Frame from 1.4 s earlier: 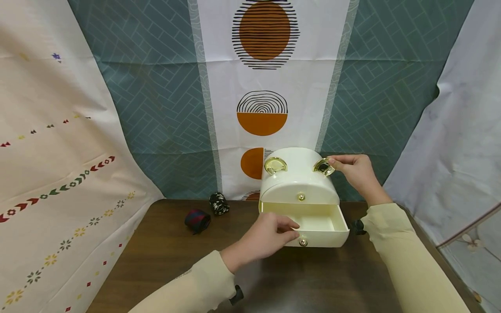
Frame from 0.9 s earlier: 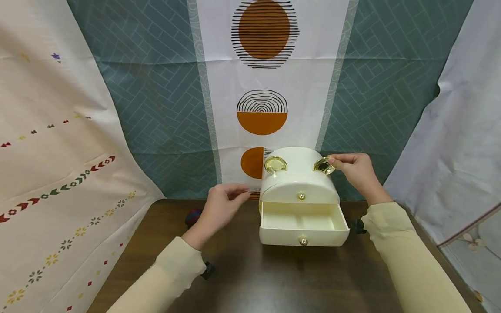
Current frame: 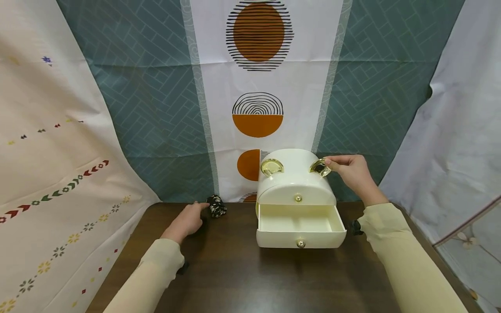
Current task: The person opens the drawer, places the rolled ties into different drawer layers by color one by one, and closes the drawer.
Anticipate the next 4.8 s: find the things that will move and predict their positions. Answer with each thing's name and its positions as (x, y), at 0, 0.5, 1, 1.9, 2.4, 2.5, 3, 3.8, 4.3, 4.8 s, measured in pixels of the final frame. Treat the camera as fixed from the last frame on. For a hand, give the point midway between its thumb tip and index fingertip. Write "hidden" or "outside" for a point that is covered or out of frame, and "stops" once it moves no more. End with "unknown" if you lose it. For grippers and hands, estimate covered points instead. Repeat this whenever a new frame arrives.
red and navy rolled tie: (197, 223) (201, 222) (199, 229) (201, 234) (213, 226) (218, 220) (229, 197) (264, 199) (284, 209) (288, 213)
left hand: (201, 211) (197, 219) (194, 226) (197, 234) (209, 230) (213, 226) (226, 196) (259, 198) (278, 207) (280, 216)

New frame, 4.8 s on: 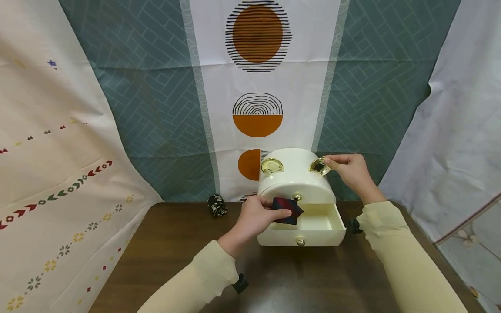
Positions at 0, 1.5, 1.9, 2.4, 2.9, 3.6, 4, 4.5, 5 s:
red and navy rolled tie: (287, 210) (298, 215) stops
left hand: (280, 214) (296, 218) (296, 215) (293, 215) (292, 219) (286, 217) (285, 208) (293, 224) (300, 237)

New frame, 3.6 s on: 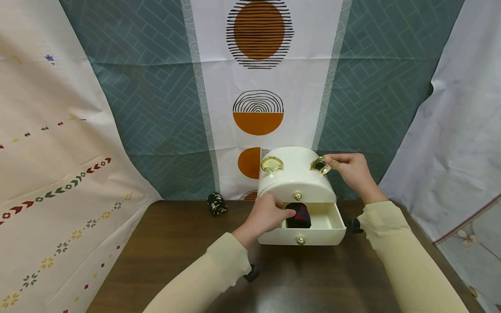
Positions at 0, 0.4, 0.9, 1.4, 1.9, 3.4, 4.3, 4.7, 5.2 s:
cream rectangular drawer with gold knob: (301, 230) (301, 230) (301, 230) (301, 230) (303, 230) (303, 230) (302, 228) (301, 225) (300, 220)
left hand: (287, 216) (286, 207) (293, 223) (301, 237) (303, 239) (302, 240) (302, 237) (301, 235) (300, 229)

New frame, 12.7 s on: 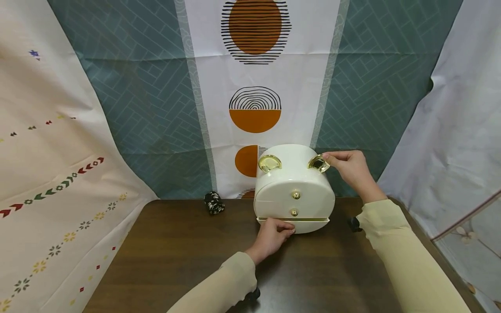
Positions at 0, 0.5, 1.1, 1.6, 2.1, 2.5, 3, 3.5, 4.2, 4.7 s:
cream curved-base drawer with gold knob: (296, 225) (295, 227) (295, 230) (295, 234) (296, 237) stops
left hand: (292, 231) (292, 235) (293, 239) (294, 245) (295, 249) (295, 252) (297, 252) (298, 235) (212, 171) (204, 192)

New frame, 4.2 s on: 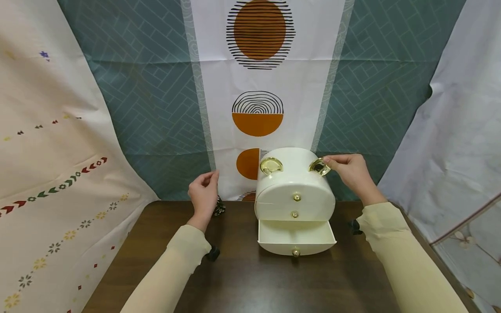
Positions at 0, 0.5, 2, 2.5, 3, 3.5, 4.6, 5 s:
black floral rolled tie: (219, 206) (219, 206) (219, 210) (226, 194) (240, 177) (264, 182) (289, 232) (288, 231)
left hand: (214, 172) (205, 193) (214, 207) (218, 192) (232, 176) (256, 179) (284, 231) (282, 232)

